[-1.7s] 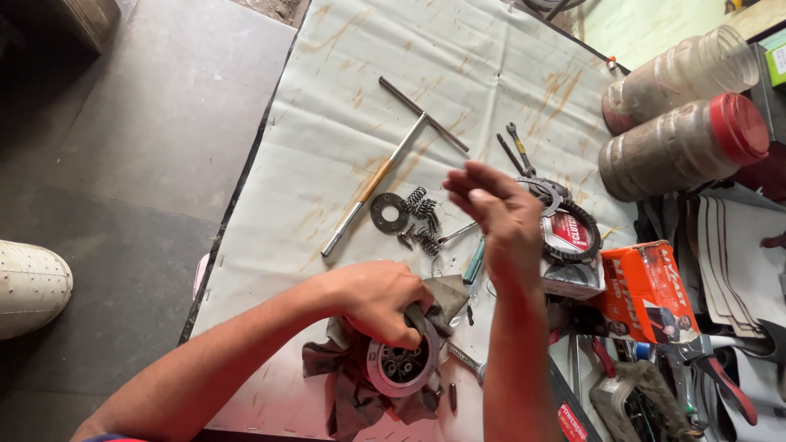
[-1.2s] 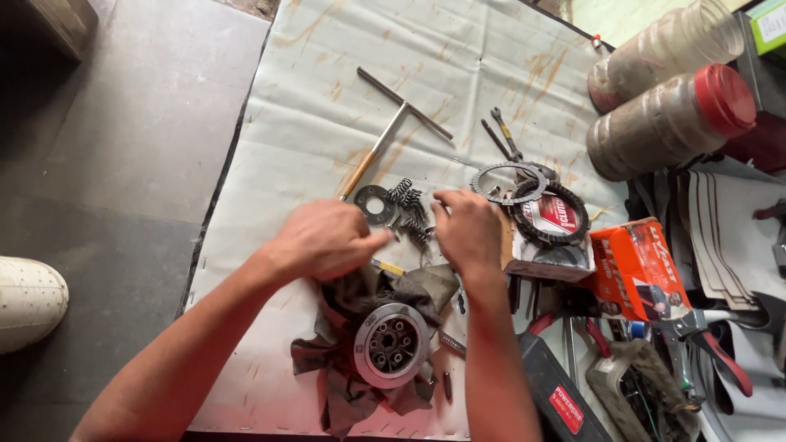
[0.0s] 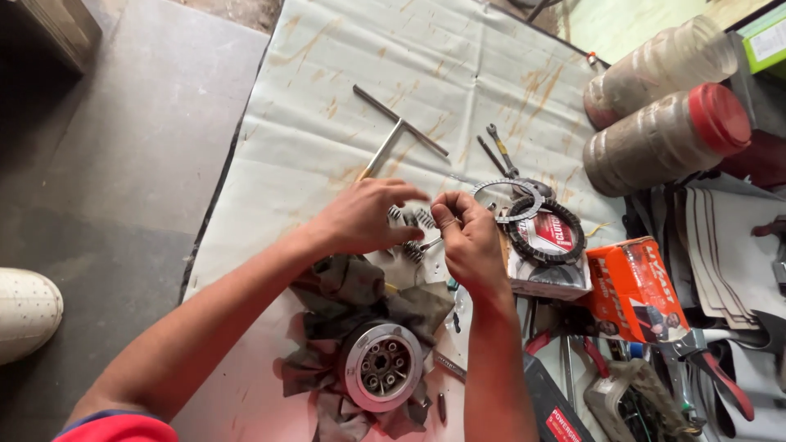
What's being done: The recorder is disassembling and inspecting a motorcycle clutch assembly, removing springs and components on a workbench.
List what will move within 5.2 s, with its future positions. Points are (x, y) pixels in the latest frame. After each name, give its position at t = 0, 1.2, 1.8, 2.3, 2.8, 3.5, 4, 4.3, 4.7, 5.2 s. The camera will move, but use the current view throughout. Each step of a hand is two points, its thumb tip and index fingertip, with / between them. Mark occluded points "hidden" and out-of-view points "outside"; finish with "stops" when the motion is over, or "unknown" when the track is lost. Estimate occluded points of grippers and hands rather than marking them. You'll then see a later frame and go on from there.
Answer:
olive-grey rag: (346, 280) (346, 280) (346, 280) (346, 280) (346, 280) (346, 280) (346, 280) (337, 283) (382, 277) (382, 277)
steel coil spring: (395, 215) (398, 210) (392, 199) (388, 195) (426, 208) stops
left hand: (422, 237)/(425, 194) (417, 234)/(410, 182) (412, 222)/(409, 183) (404, 215)/(394, 181) (399, 219)/(403, 171) (412, 196)/(418, 170) (404, 247)/(402, 226) (323, 310)/(325, 296) (363, 404)/(374, 311) (376, 409)/(378, 313)
right hand: (434, 205)/(432, 210) (414, 225)/(411, 208) (429, 221)/(430, 219) (604, 242)/(652, 217) (457, 257)/(461, 232) (442, 295)/(443, 277) (462, 352)/(461, 332) (437, 377)/(449, 344) (400, 403)/(434, 332) (393, 398)/(429, 326)

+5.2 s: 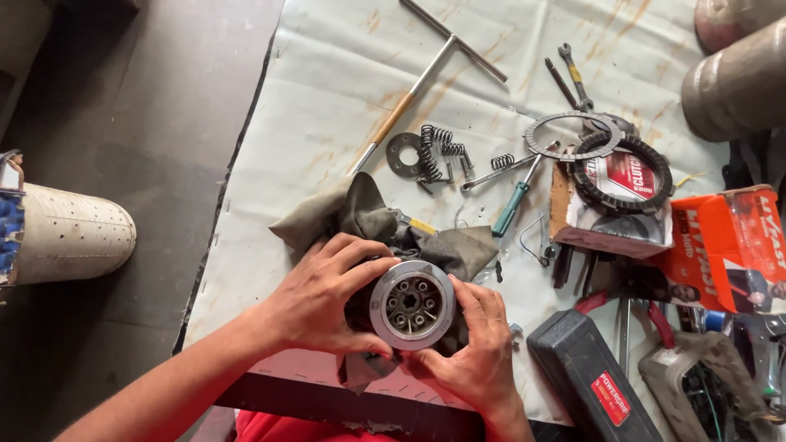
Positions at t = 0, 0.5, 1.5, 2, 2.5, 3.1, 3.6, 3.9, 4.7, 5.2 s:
silver splined clutch hub: (413, 304) (411, 307) (425, 322) (421, 327) (433, 333) (420, 327) (426, 343) (424, 342) (413, 324) (397, 300)
left hand: (387, 356)/(395, 259) (389, 356)/(398, 261) (409, 381)/(408, 271) (414, 386)/(411, 274) (412, 385)/(410, 276) (415, 376)/(389, 286) (400, 394)/(405, 287) (405, 392)/(407, 284) (395, 355)/(412, 283) (408, 357)/(395, 245)
right hand: (410, 349)/(452, 278) (401, 361)/(452, 280) (407, 382)/(471, 283) (402, 386)/(452, 281) (411, 391)/(480, 291) (429, 383)/(454, 292) (473, 422)/(470, 306) (492, 391)/(468, 303) (454, 329)/(450, 295) (441, 320)/(441, 284)

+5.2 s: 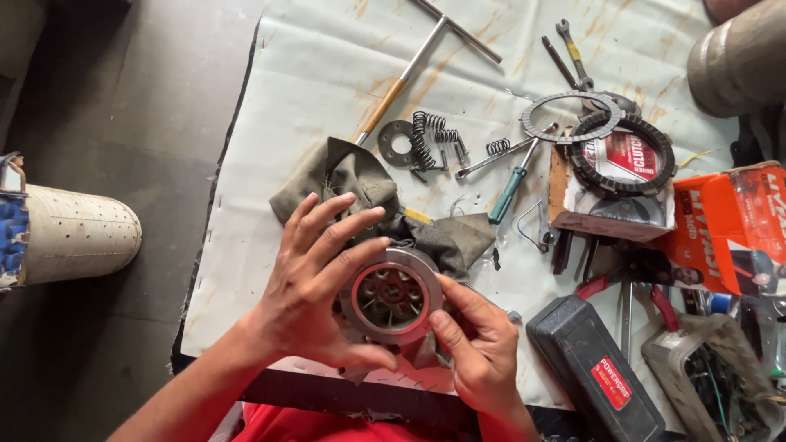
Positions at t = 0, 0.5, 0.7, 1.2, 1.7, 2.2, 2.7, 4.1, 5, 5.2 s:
silver splined clutch hub: (392, 296) (286, 235) (264, 207) (281, 191) (322, 89) (333, 129) (329, 135) (364, 151) (380, 151) (381, 145)
olive-grey rag: (335, 178) (335, 178) (330, 189) (374, 181) (379, 158) (362, 174) (349, 194) (359, 211) (364, 190) (358, 158)
left hand: (400, 355)/(383, 240) (227, 268)/(312, 198) (199, 212)/(286, 178) (208, 185)/(303, 138) (253, 74)/(330, 40) (277, 89)/(362, 89) (281, 120)/(335, 90) (356, 178)/(361, 105) (379, 191)/(378, 115) (357, 180)/(380, 116)
right hand: (437, 315)/(437, 278) (405, 224)/(402, 176) (372, 207)/(360, 182) (433, 158)/(422, 142) (414, 112)/(399, 102) (372, 119)/(375, 95) (373, 138)/(372, 135) (371, 192)/(377, 185) (386, 190)/(377, 179) (376, 191)/(367, 172)

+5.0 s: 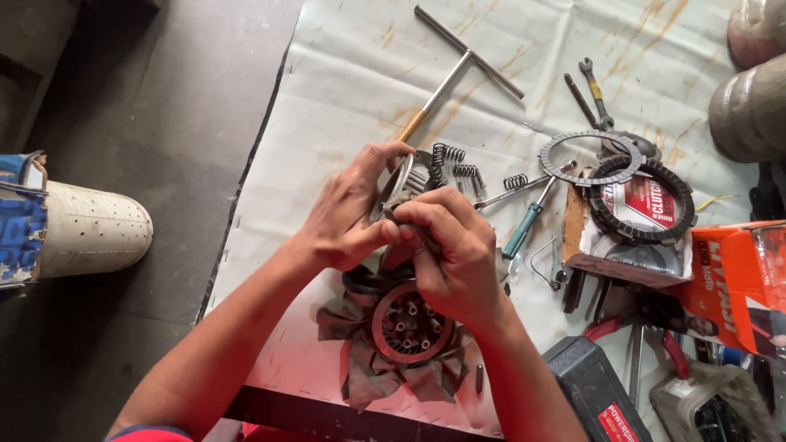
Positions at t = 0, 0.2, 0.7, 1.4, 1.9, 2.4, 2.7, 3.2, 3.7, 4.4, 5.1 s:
silver splined clutch hub: (405, 187) (407, 181) (393, 189) (355, 168) (383, 226) (384, 215) (388, 192) (382, 237) (359, 178) (389, 194) (396, 195)
olive-grey rag: (395, 239) (393, 207) (377, 222) (397, 218) (417, 240) (409, 244) (382, 215) (415, 232) (366, 257) (449, 215) (439, 240)
left hand: (404, 231)/(403, 148) (384, 220)/(405, 148) (360, 167)/(411, 158) (316, 122)/(389, 120) (396, 215)/(419, 183) (381, 209)/(415, 179) (373, 192)/(408, 166) (378, 212)/(422, 201) (340, 176)/(358, 118) (418, 236)/(378, 157) (379, 282)/(370, 106)
right hand: (409, 226)/(401, 216) (399, 227)/(393, 210) (380, 244)/(376, 213) (397, 217)/(394, 201) (431, 213)/(425, 198) (440, 217)/(424, 194) (384, 249)/(368, 241) (427, 230)/(413, 208) (363, 256)/(366, 246) (442, 187)/(448, 169) (444, 196)/(437, 179)

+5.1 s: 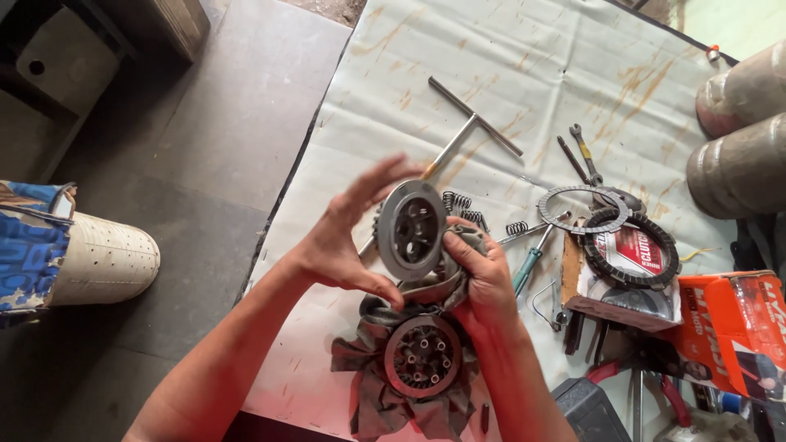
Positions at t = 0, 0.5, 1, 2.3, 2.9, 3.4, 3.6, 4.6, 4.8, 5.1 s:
silver splined clutch hub: (411, 230) (412, 255) (406, 269) (407, 268) (395, 218) (458, 159) (448, 155) stops
olive-grey rag: (448, 273) (448, 243) (442, 250) (431, 277) (442, 282) (423, 288) (436, 290) (424, 240) (408, 252) (399, 259)
left hand: (397, 308)/(400, 152) (410, 308)/(434, 206) (403, 317)/(431, 222) (392, 321)/(440, 237) (410, 272)/(413, 177) (462, 203)/(443, 137) (458, 181)/(453, 91) (320, 239)/(389, 162) (317, 250)/(375, 158) (316, 252)/(368, 159)
right hand: (455, 232)/(448, 217) (457, 236)/(449, 219) (433, 254)/(429, 229) (425, 297)/(414, 272) (462, 275)/(449, 252) (443, 303)/(439, 284) (447, 303)/(430, 283) (400, 268)/(404, 251) (390, 286)/(386, 264) (383, 302)/(374, 277)

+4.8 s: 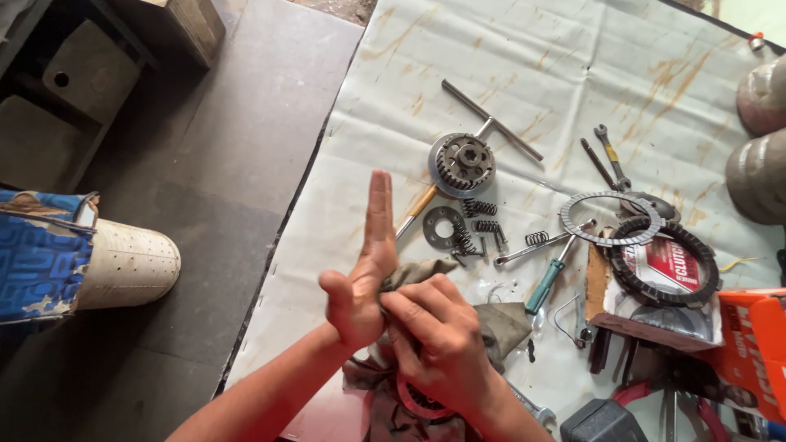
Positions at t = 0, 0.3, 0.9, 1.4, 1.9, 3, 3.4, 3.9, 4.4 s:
olive-grey rag: (415, 277) (407, 285) (417, 315) (432, 279) (394, 305) (388, 302) (386, 298) (387, 298) (339, 249)
stack of toothed clutch plates: (420, 399) (420, 399) (420, 399) (420, 399) (420, 399) (424, 382) (435, 385) (455, 397) (491, 398)
left hand: (316, 284)/(381, 178) (313, 288)/(374, 178) (360, 306)/(343, 167) (435, 288)/(418, 279) (402, 273)/(412, 264) (413, 258)/(409, 238) (413, 260)/(407, 239) (414, 260)/(408, 237) (448, 330)/(448, 256)
right hand: (396, 314)/(391, 291) (389, 330)/(379, 305) (403, 346)/(395, 330) (525, 257)/(541, 249) (501, 273)/(516, 262) (402, 408)/(463, 331) (410, 417)/(485, 330) (425, 437)/(518, 336) outside/(505, 325)

